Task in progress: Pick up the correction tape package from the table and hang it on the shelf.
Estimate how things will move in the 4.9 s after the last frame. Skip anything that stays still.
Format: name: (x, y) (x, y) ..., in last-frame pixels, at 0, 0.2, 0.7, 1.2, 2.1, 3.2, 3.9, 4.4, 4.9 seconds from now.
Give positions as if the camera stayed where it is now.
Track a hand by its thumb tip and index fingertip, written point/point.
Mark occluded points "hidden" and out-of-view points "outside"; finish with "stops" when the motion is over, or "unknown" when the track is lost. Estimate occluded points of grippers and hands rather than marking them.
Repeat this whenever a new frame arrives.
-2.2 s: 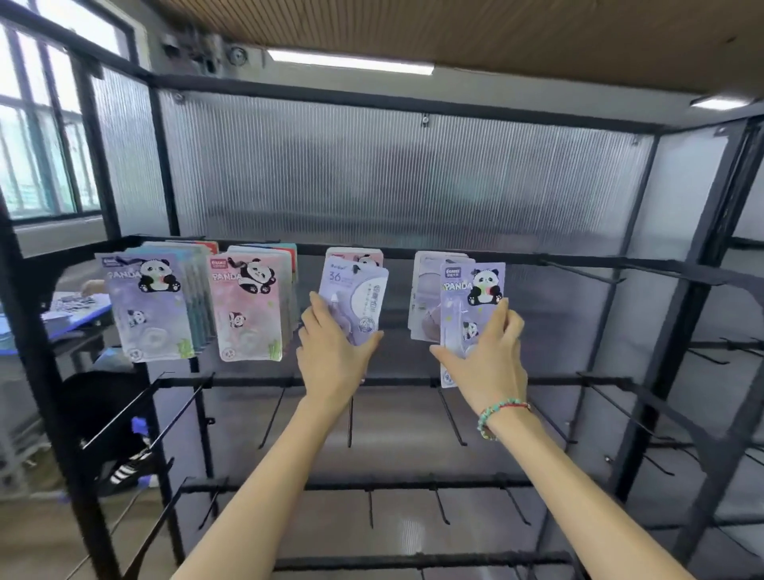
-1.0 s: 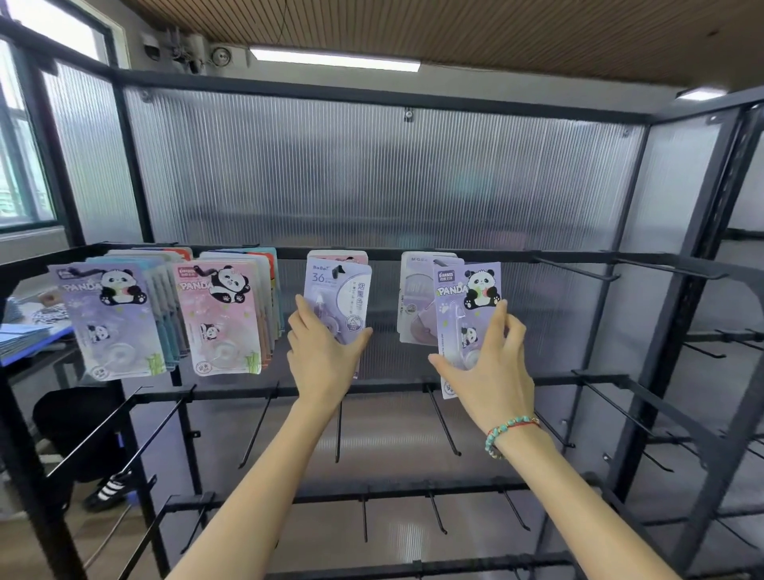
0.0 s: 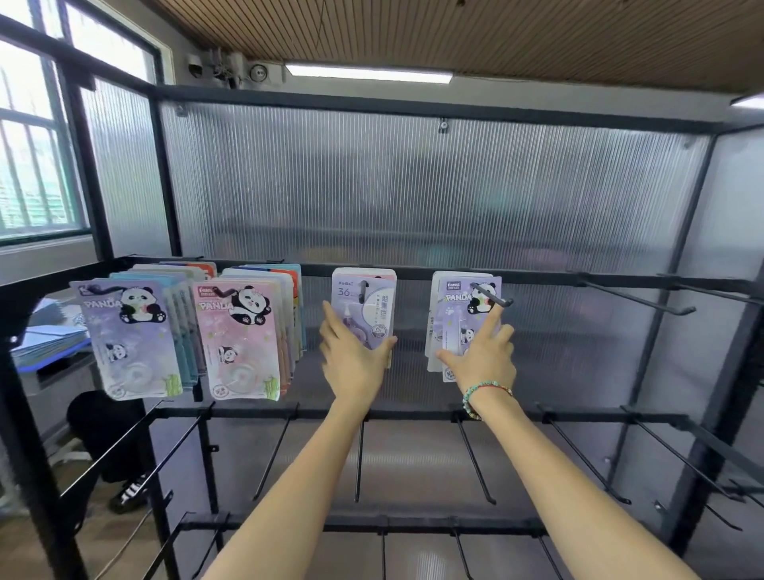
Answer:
left hand: (394, 335)/(322, 302) (401, 339)/(320, 302) (360, 407)/(326, 358) outside unknown
right hand: (436, 352)/(501, 303) (434, 354)/(505, 304) (418, 402)/(447, 353) outside/(83, 519) unknown

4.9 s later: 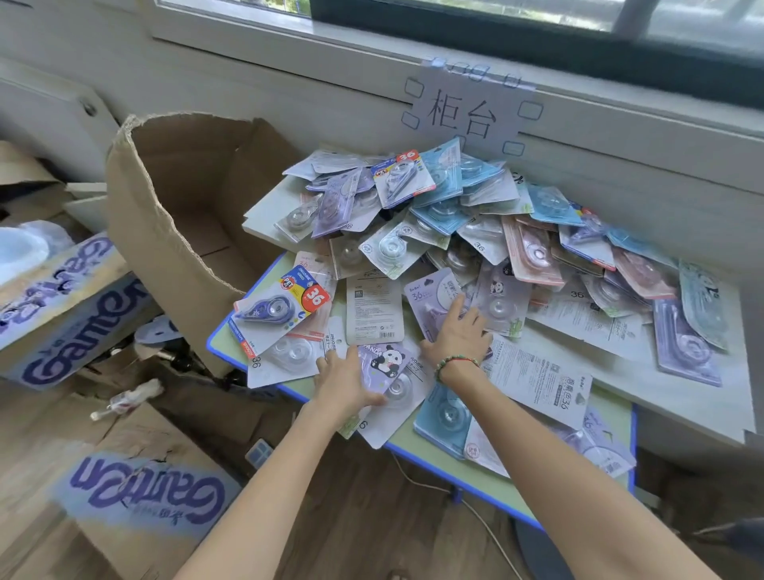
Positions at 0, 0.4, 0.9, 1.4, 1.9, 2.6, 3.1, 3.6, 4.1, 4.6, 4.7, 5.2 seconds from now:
purple panda correction tape package: (376, 375) (401, 379) (409, 372) (434, 376) (648, 534) hidden hidden hidden hidden hidden hidden hidden
purple 36 correction tape package: (438, 307) (447, 307) (504, 318) (567, 340) outside hidden hidden hidden hidden hidden hidden hidden
left hand: (389, 397)/(354, 350) (415, 403)/(379, 365) (425, 397)/(388, 358) (450, 412)/(413, 352) outside/(599, 463) unknown
right hand: (421, 338)/(466, 291) (431, 337)/(477, 294) (479, 344)/(547, 303) (530, 375)/(628, 339) outside unknown

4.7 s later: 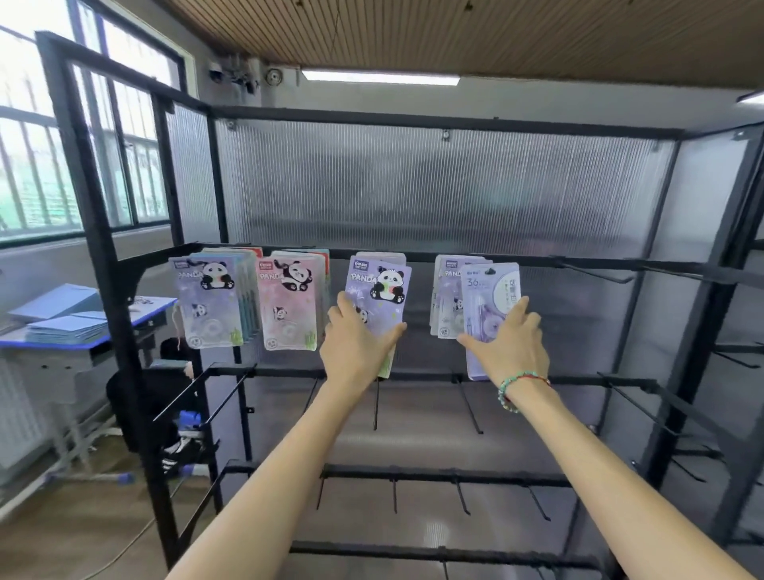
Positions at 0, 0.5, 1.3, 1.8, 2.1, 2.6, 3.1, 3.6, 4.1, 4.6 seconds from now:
purple panda correction tape package: (376, 311) (378, 309) (379, 294) (385, 296) (385, 296) hidden hidden hidden hidden hidden
purple 36 correction tape package: (492, 317) (482, 316) (466, 300) (469, 300) (469, 300) hidden hidden hidden hidden hidden
left hand: (405, 323)/(345, 294) (405, 322)/(338, 283) (406, 305)/(347, 276) (390, 348)/(347, 309) (303, 416)/(266, 371) outside unknown
right hand: (458, 333)/(527, 294) (446, 335)/(514, 286) (437, 318)/(496, 279) (440, 349)/(473, 314) (363, 396)/(380, 350) outside unknown

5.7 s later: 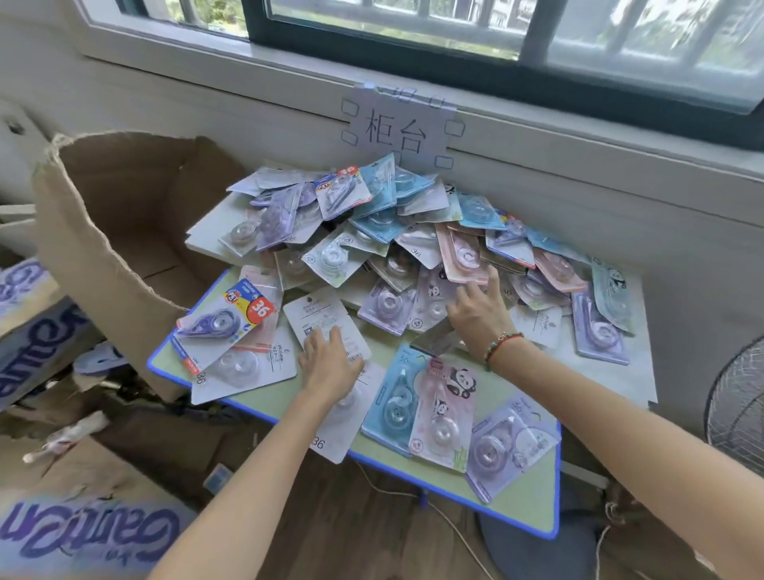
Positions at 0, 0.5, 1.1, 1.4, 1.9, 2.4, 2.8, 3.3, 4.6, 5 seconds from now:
white correction tape package: (325, 325) (323, 326) (322, 313) (317, 309) (341, 341) (337, 343) (325, 341) (324, 316) hidden hidden
olive correction tape package: (451, 334) (430, 305) (443, 298) (451, 294) (449, 301) (439, 323) (441, 322) (458, 314) hidden hidden
left hand: (362, 354)/(331, 324) (357, 335)/(315, 311) (345, 321)/(328, 290) (310, 319)/(307, 283) (339, 332)/(326, 329) (370, 367)/(309, 326) (363, 365)/(292, 333) (365, 354)/(275, 308) unknown
right hand: (473, 317)/(465, 314) (413, 317)/(454, 274) (405, 322)/(472, 287) (413, 319)/(481, 283) (415, 330)/(478, 284) (412, 358)/(469, 302) (416, 359)/(474, 303) (421, 347)/(499, 292) unknown

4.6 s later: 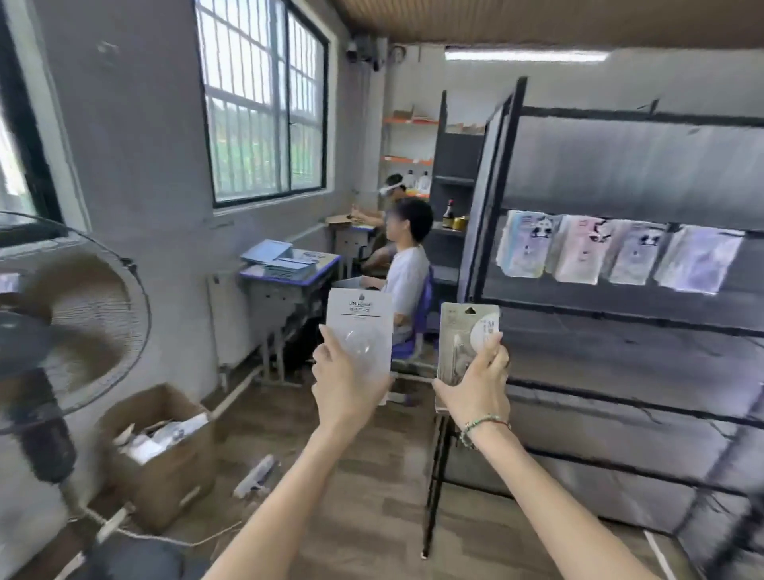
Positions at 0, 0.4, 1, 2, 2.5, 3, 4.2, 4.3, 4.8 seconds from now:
white correction tape package: (358, 341) (613, 336) (700, 287) (702, 255) (702, 255) (700, 256) (671, 256) (671, 255) (684, 253)
olive correction tape package: (468, 353) (761, 378) outside outside outside outside (745, 263) stops
left hand: (395, 369)/(322, 324) (635, 373)/(556, 314) (720, 317)/(649, 272) (708, 280)/(654, 243) (709, 281)/(655, 245) (706, 280)/(652, 244) (677, 277)/(630, 248) (676, 277)/(629, 249) (686, 280)/(635, 251)
right hand: (433, 373)/(504, 328) (696, 394)/outside outside (738, 285)/outside (730, 287)/outside (725, 286)/outside (705, 283)/(762, 251) (705, 283)/(761, 251) (718, 294)/outside

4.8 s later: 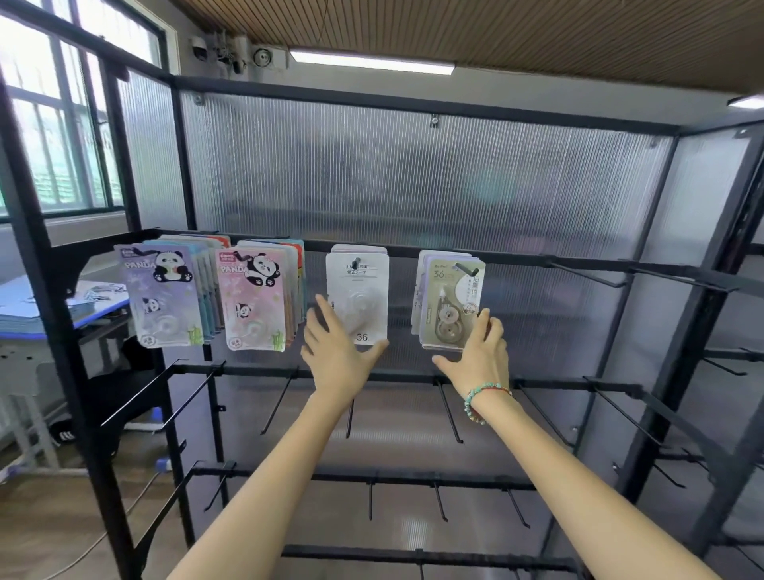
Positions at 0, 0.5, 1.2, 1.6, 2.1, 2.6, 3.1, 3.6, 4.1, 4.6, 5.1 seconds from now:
left hand: (386, 338)/(315, 296) (245, 423)/(197, 367) unknown
right hand: (432, 354)/(489, 308) (294, 423)/(315, 365) unknown

